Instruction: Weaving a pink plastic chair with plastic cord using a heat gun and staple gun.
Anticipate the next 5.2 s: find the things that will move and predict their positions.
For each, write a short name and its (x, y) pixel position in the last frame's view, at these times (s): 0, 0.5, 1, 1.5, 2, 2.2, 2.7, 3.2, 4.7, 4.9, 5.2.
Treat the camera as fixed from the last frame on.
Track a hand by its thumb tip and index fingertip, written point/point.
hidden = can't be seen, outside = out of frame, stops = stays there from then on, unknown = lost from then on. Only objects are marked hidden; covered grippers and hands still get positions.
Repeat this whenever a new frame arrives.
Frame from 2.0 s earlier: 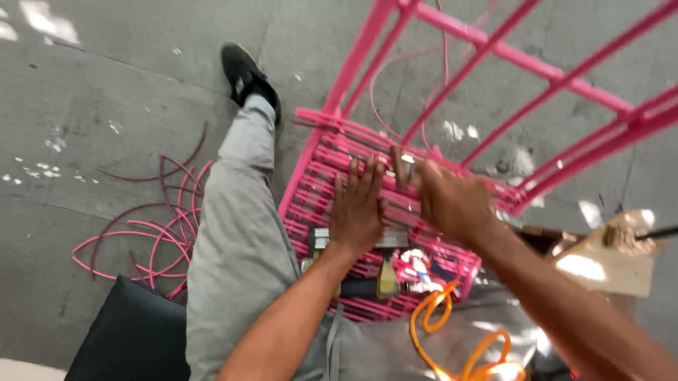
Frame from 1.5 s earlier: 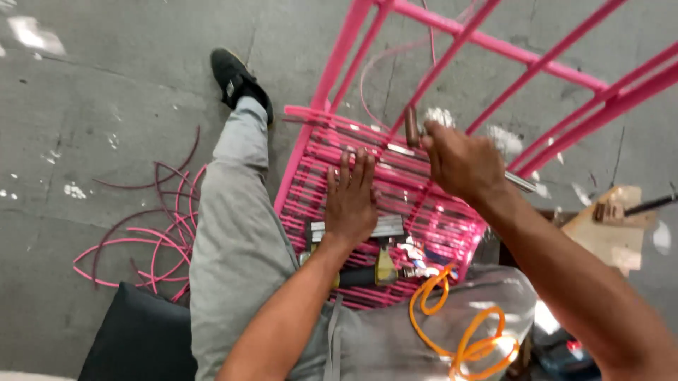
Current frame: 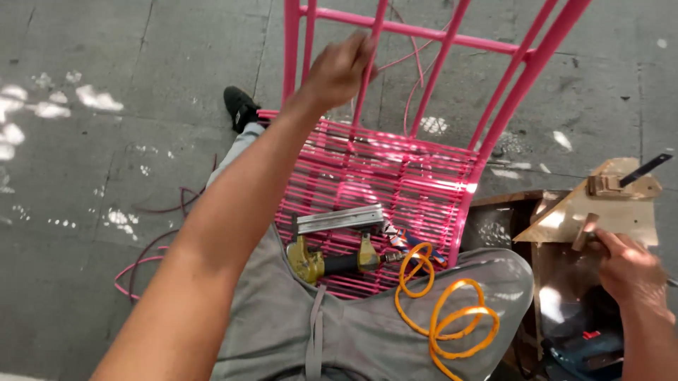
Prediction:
pink woven chair: (381, 153) (388, 155) (388, 155) (419, 161) (402, 149) (404, 148) (397, 145) (389, 137) hidden (432, 154) (435, 156)
metal-handled hammer: (612, 246) (607, 243) (629, 256) stops
left hand: (376, 45)/(365, 57) (339, 122)/(335, 92) (369, 203)/(372, 170) (301, 150)/(304, 154) (301, 166)/(291, 164) (302, 170)/(283, 162) (306, 175)/(291, 158) (333, 128)/(320, 93) (219, 245)/(219, 243) (231, 225)/(230, 230) (243, 218)/(238, 221)
right hand: (599, 247)/(596, 238) (597, 243)/(615, 232) (433, 215)/(438, 196) (489, 212)/(496, 209) (479, 209)/(484, 204) (480, 211)/(489, 204) (462, 212)/(474, 209) (445, 211)/(465, 206) unknown

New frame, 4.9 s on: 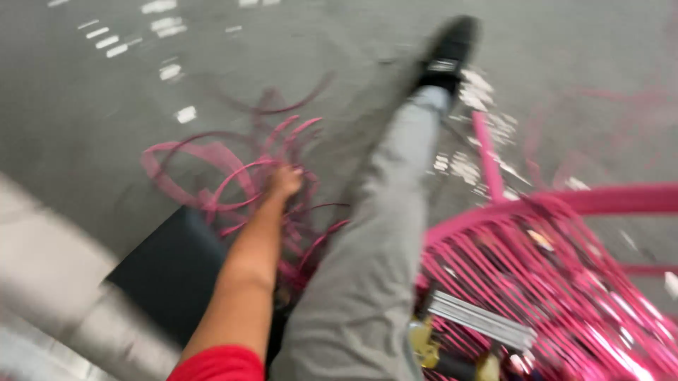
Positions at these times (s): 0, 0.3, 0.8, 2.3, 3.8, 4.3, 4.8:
pink woven chair: (572, 275) (589, 299) (559, 295) outside stops
dark purple plastic cord: hidden hidden (340, 166) (489, 374) outside outside (567, 375)
left hand: (297, 176)/(291, 176) (315, 178)/(306, 176) (334, 183)/(334, 178) outside outside outside outside
right hand: (546, 370)/(549, 365) outside outside outside unknown

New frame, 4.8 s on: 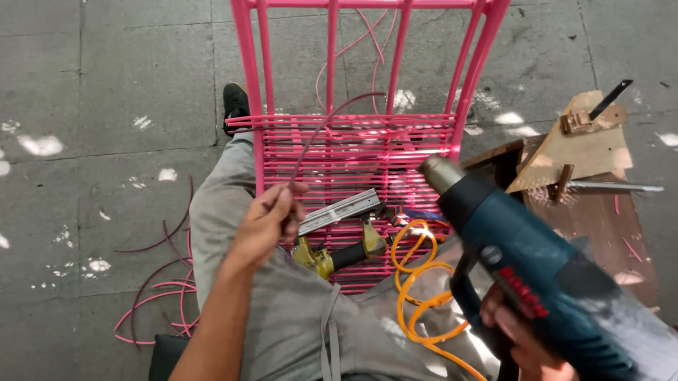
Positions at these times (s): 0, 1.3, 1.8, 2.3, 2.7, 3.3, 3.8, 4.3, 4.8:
blue heat gun: hidden outside (603, 258) (603, 252) (601, 243) stops
dark purple plastic cord: (299, 164) (293, 147) (302, 143) (311, 139) (308, 137) (314, 114) (337, 161) (316, 209) (307, 192)
left hand: (285, 193)/(301, 191) (262, 172)/(254, 171) (266, 147)/(274, 145) (307, 147)/(312, 133) (312, 148)/(311, 153) (318, 111)/(318, 107) (342, 165)/(342, 162) (399, 154)/(399, 146) (406, 144)/(396, 152)

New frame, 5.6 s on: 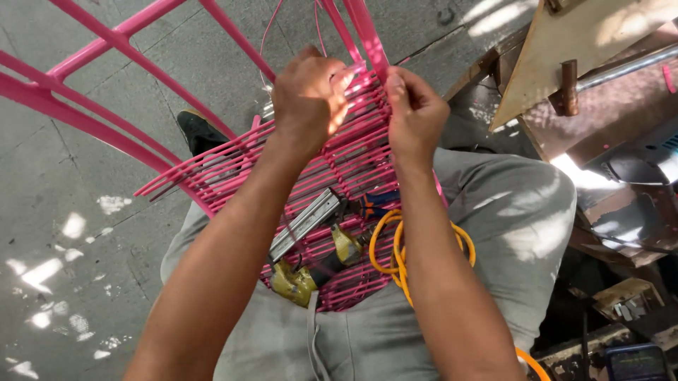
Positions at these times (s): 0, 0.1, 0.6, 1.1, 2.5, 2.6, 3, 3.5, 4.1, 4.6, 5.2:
dark purple plastic cord: (284, 217) (279, 216) (280, 233) (273, 241) (264, 252) (263, 270) (320, 252) (309, 243) (238, 276) (222, 275) (201, 273)
left hand: (344, 88)/(339, 94) (338, 68)/(337, 75) (351, 70)/(348, 84) (339, 78)/(345, 89) (342, 83)/(334, 91) (337, 83)/(331, 92) (267, 85)/(262, 95) (292, 100)/(287, 111) (354, 127)/(345, 135) unknown
right hand: (391, 78)/(389, 68) (400, 76)/(397, 70) (383, 77)/(390, 64) (367, 65)/(380, 58) (603, 338)/(605, 343) (574, 360)/(573, 360) (572, 265)/(575, 244) (340, 287)/(337, 279) outside (575, 374)/(571, 365) (636, 309)/(636, 298)

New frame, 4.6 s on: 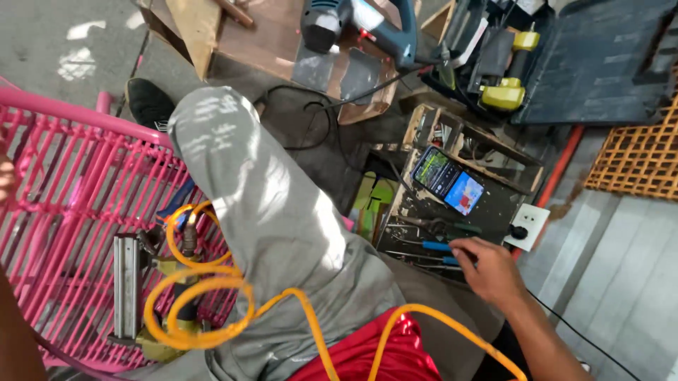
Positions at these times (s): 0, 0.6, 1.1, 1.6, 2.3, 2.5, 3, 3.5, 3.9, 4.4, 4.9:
dark purple plastic cord: (112, 373) outside hidden hidden (159, 317) (186, 288) (197, 290) (197, 285) (206, 282) (205, 284) (184, 304)
knife with pale handle: hidden hidden hidden hidden (360, 209) (289, 154) (162, 118) (157, 107) (188, 105) (213, 89) (198, 88)
right hand: (456, 251)/(453, 243) (446, 194)/(445, 183) (307, 204)/(301, 202) (272, 192)/(268, 187) (367, 213)/(362, 195) (302, 164)/(305, 137) (215, 113)/(203, 91) (206, 107)/(210, 92) (233, 107)/(238, 91) (262, 101)/(265, 86) (248, 102)/(252, 86)

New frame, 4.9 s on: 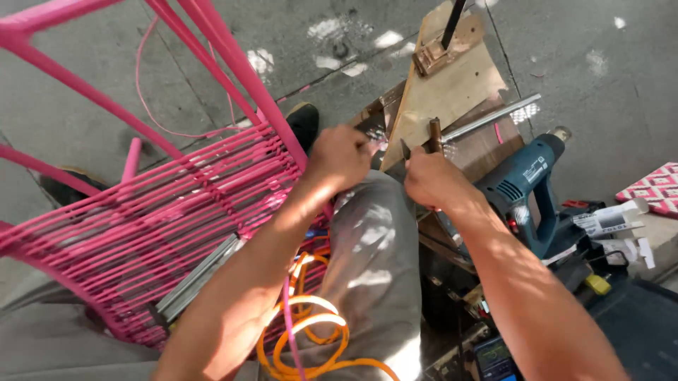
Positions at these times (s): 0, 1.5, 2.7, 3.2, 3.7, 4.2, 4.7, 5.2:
dark purple plastic cord: (286, 296) (190, 304) (184, 301) (181, 301) (186, 302) (151, 297) (138, 297) (174, 283)
knife with pale handle: (409, 159) (390, 163) stops
left hand: (372, 148)/(369, 148) (237, 137)/(234, 134) (242, 133)/(239, 138) (250, 133)/(247, 139) (246, 131)/(245, 141) (251, 132)/(245, 138) (245, 159)/(247, 169) (212, 217)/(218, 172)
right hand: (415, 178)/(416, 169) (259, 140)/(261, 115) (288, 118)/(276, 111) (284, 125)/(273, 115) (283, 125)/(274, 113) (274, 130)/(278, 112) (260, 153)/(253, 152) (272, 145)/(266, 144)

